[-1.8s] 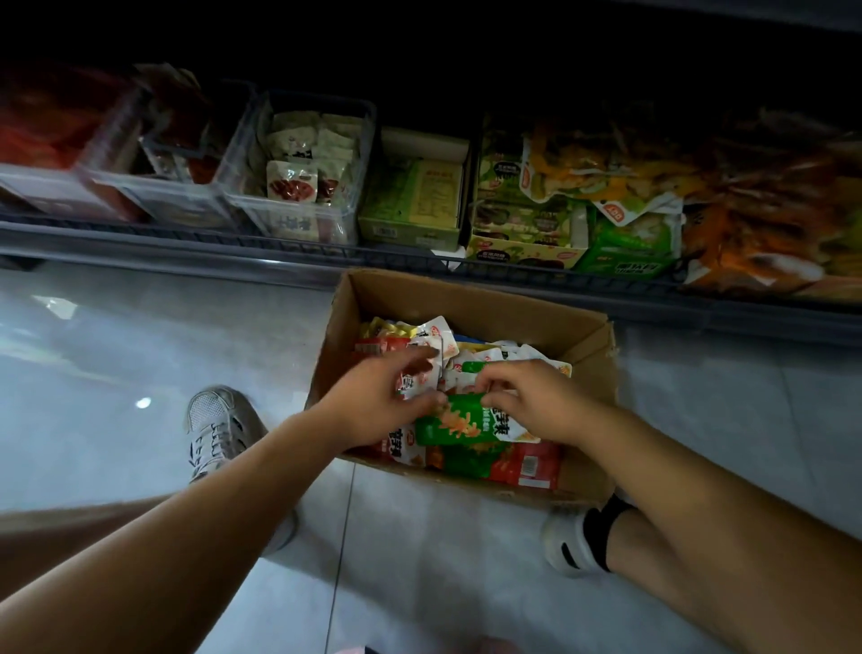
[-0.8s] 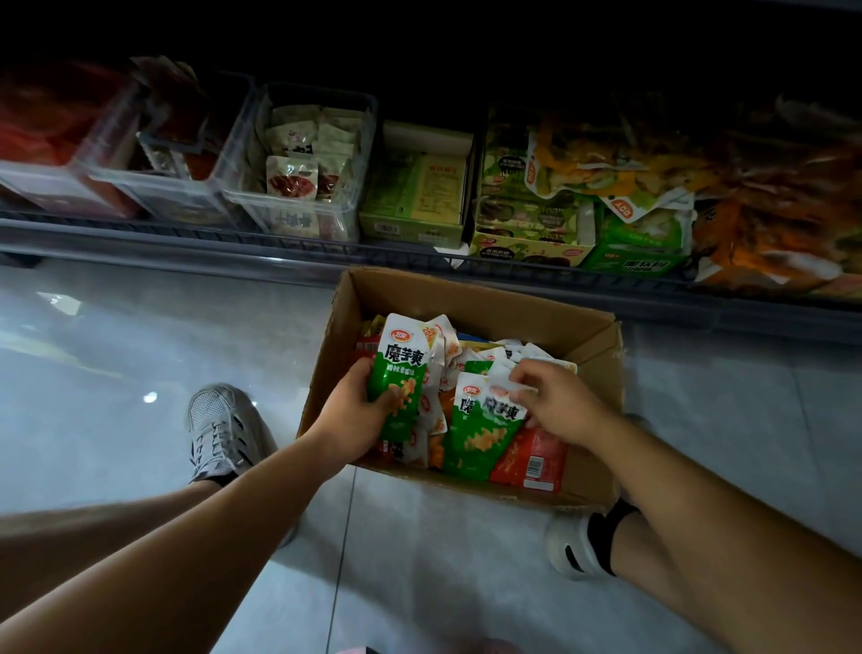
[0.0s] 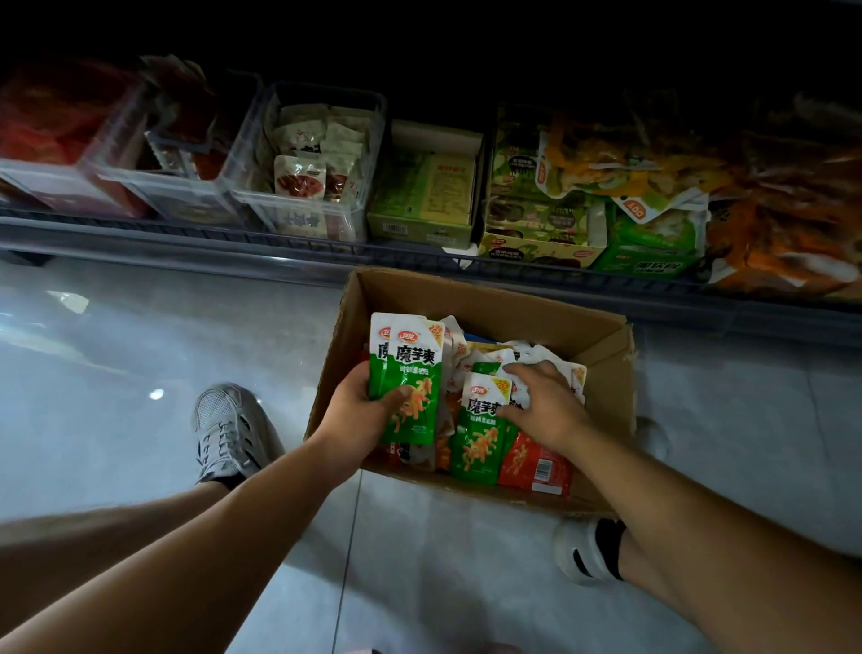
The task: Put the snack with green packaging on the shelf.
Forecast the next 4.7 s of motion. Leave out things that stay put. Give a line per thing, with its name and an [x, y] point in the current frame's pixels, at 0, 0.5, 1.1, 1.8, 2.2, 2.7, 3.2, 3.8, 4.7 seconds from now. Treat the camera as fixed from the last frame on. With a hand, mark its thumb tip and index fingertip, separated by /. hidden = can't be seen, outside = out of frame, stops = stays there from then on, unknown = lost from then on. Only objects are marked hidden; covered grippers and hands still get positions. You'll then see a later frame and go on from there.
green snack packet: [414, 382] [413, 381] [404, 374] [397, 373] [407, 368] [395, 370] [394, 371] [390, 370] hidden
green snack packet: [481, 426] [499, 410] [428, 388] [424, 384] [427, 372] [414, 373] [413, 374] [408, 375] hidden
green snack packet: hidden hidden [495, 427] [509, 397] [454, 393] [440, 392] [438, 393] [434, 389] [412, 370]
green snack packet: hidden hidden hidden hidden [500, 428] [501, 416] [496, 428] [516, 387] [432, 399]
left hand: [406, 386]/[399, 367] [405, 383]/[398, 361] [421, 392]/[409, 365] [417, 386]/[403, 361] [427, 394]/[418, 370] [417, 392]/[405, 367] [414, 396]/[406, 370] [415, 390]/[402, 365] [425, 397]/[407, 369]
right hand: [497, 409]/[506, 368] [512, 359]/[516, 356] [498, 370]/[504, 353] [533, 345]/[531, 344] [477, 364]/[486, 344] [524, 368]/[529, 355] [516, 406]/[529, 384] [530, 342]/[531, 337] [521, 360]/[521, 347]

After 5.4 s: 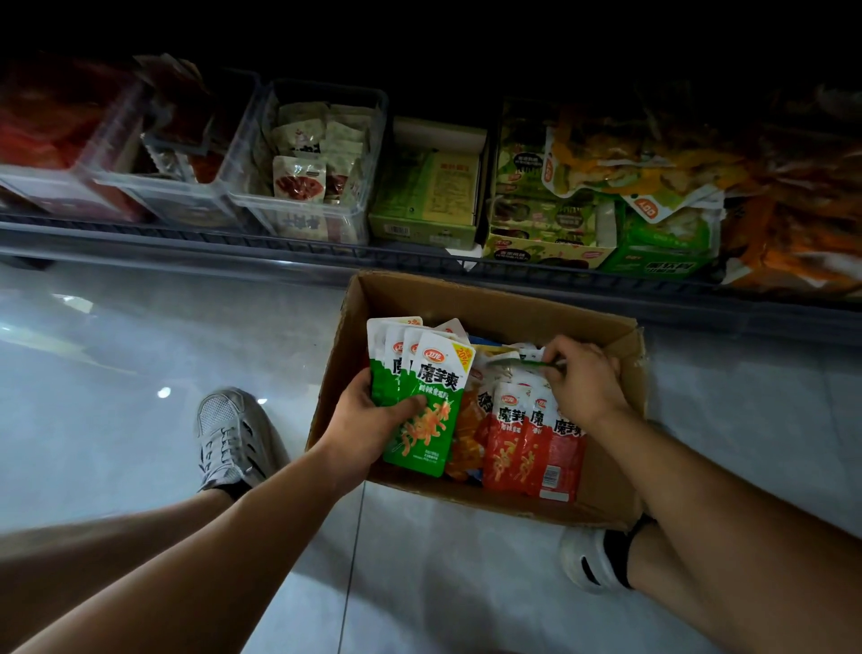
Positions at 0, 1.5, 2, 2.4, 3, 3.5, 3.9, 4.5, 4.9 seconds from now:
green snack packet: [430, 403] [429, 356] hidden hidden hidden hidden hidden hidden hidden
green snack packet: [528, 364] [461, 373] [549, 221] hidden hidden outside outside outside outside
left hand: [424, 403]/[406, 375] [436, 377]/[420, 344] [526, 261]/[532, 193] unknown
right hand: [541, 367]/[541, 361] [471, 347]/[488, 327] [538, 215]/[515, 175] unknown

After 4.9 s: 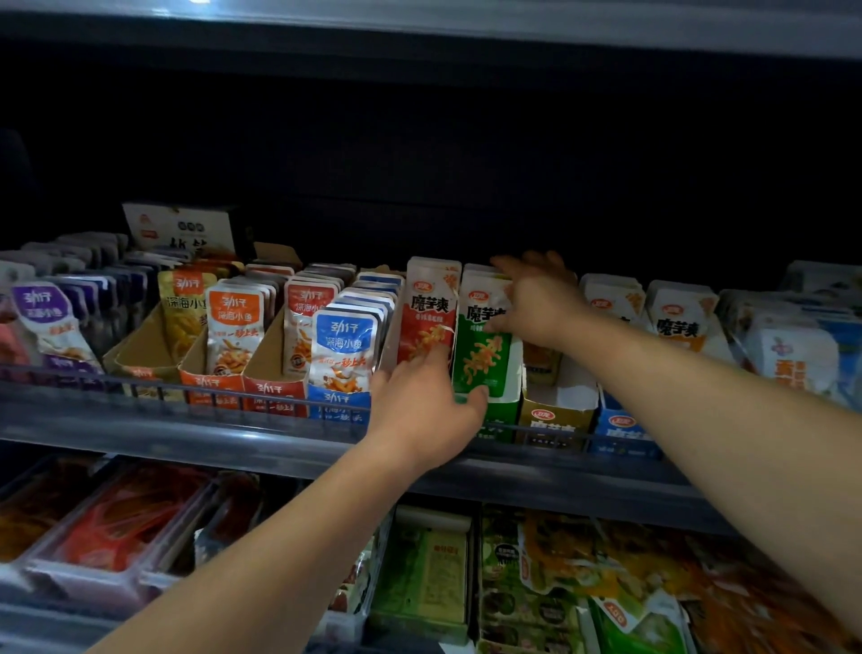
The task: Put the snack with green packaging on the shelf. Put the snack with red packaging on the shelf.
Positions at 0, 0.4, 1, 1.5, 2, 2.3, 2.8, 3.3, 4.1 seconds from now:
green snack packet: [483, 337] [485, 339] [487, 360] hidden hidden hidden hidden hidden hidden
left hand: [481, 379]/[459, 350] [479, 374]/[458, 350] [425, 533]/[412, 515] outside outside outside outside outside outside
right hand: [484, 325]/[495, 254] [497, 316]/[502, 262] [524, 641]/[514, 588] outside outside outside outside outside outside

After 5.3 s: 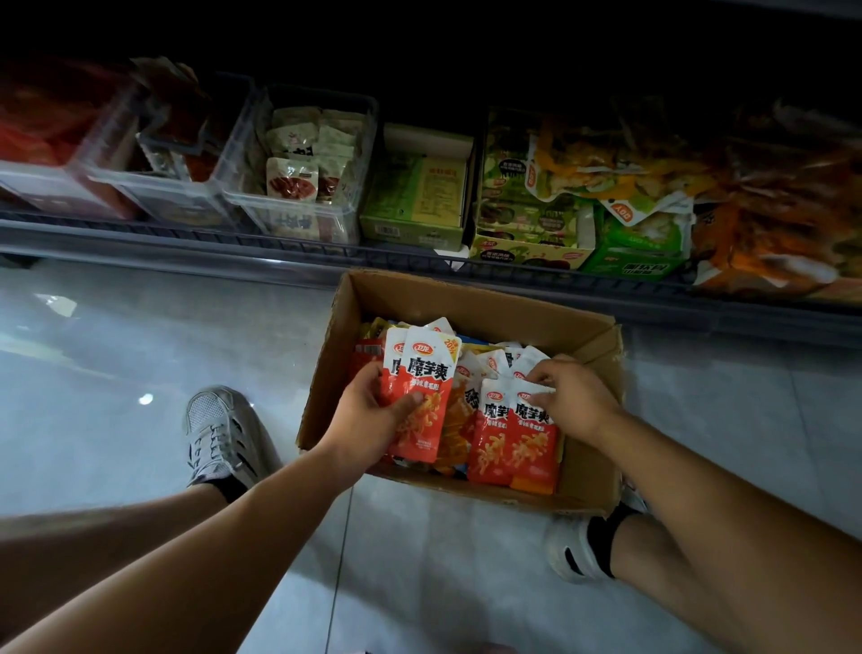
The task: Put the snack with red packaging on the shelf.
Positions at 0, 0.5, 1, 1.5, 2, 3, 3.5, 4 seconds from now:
red snack packet: [395, 383] [408, 374] [405, 377] [377, 374] [376, 371] [381, 374] [378, 371] [389, 368]
red snack packet: [424, 394] [425, 397] [421, 382] [393, 380] [392, 375] [397, 377] [394, 372] [405, 369]
red snack packet: [532, 434] [470, 420] [448, 404] [422, 390] [425, 389] [414, 381] [413, 374] [423, 369]
red snack packet: [492, 434] [492, 434] [492, 434] [499, 431] [495, 389] [438, 399] [430, 393] [438, 363]
red snack packet: hidden hidden hidden hidden [496, 468] [502, 438] [483, 381] [452, 397]
left hand: [422, 387]/[401, 362] [434, 385]/[420, 360] [439, 396]/[421, 365] [410, 387]/[391, 363] [412, 381]/[392, 359] [418, 392]/[399, 367] [418, 387]/[400, 362] [428, 388]/[417, 359]
right hand: [528, 396]/[523, 378] [465, 365]/[471, 353] [472, 339]/[481, 336] [512, 416]/[514, 376] [504, 334]/[504, 326] [515, 409]/[516, 409] [491, 345]/[486, 322] [454, 375]/[487, 325]

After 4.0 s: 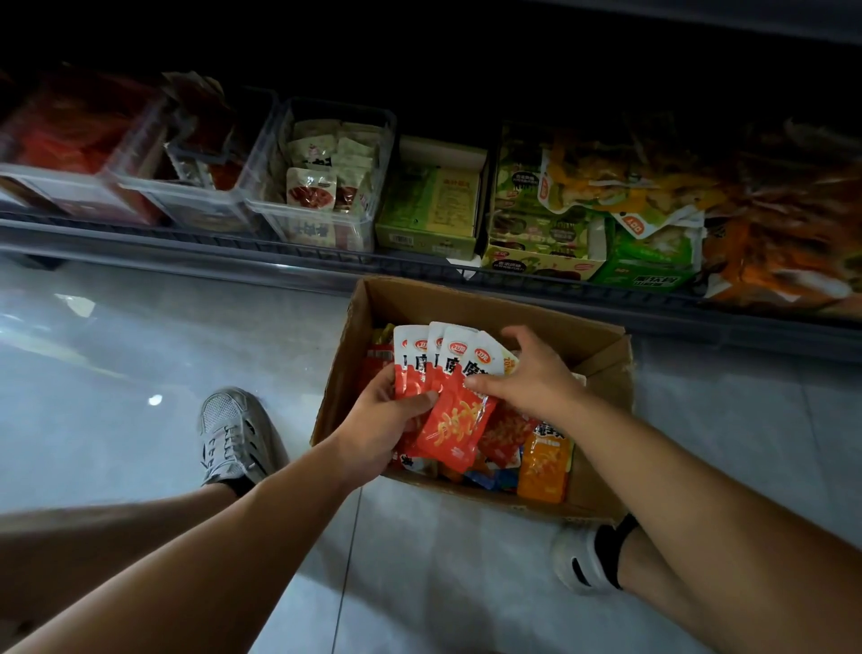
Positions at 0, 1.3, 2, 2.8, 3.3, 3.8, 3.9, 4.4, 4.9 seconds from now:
red snack packet: [401, 373] [384, 376] [377, 362] hidden hidden hidden hidden hidden hidden
red snack packet: [463, 403] [434, 406] [438, 392] hidden hidden hidden hidden hidden hidden
red snack packet: [505, 434] [505, 438] [522, 391] [494, 277] outside outside outside outside outside
left hand: [440, 394]/[429, 366] [433, 402]/[409, 372] [436, 384]/[409, 355] [469, 295]/[450, 259] outside outside outside outside outside
right hand: [465, 382]/[498, 334] [518, 416]/[526, 391] [523, 329]/[519, 323] [507, 262]/[490, 241] outside outside outside outside outside

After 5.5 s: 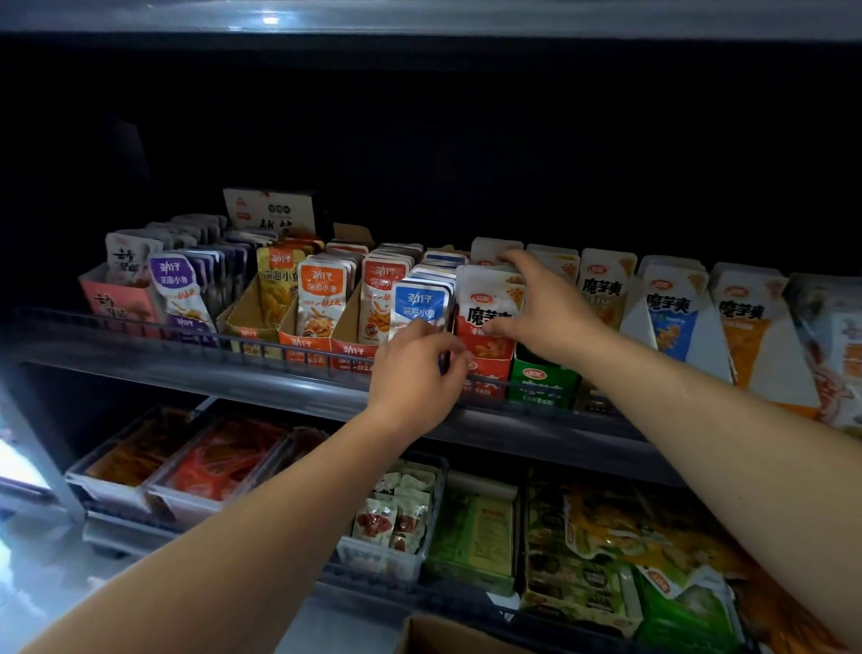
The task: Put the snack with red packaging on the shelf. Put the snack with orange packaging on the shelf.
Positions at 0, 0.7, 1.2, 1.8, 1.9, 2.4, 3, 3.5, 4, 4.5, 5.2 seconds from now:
left hand: [466, 349]/[468, 348] [462, 350]/[464, 349] [469, 352]/[467, 350] [454, 400]/[448, 407] [446, 451]/[439, 459] outside outside outside outside outside outside
right hand: [482, 327]/[499, 251] [485, 310]/[500, 243] [487, 309]/[500, 238] [528, 404]/[531, 369] [532, 482]/[533, 443] outside outside outside outside outside outside

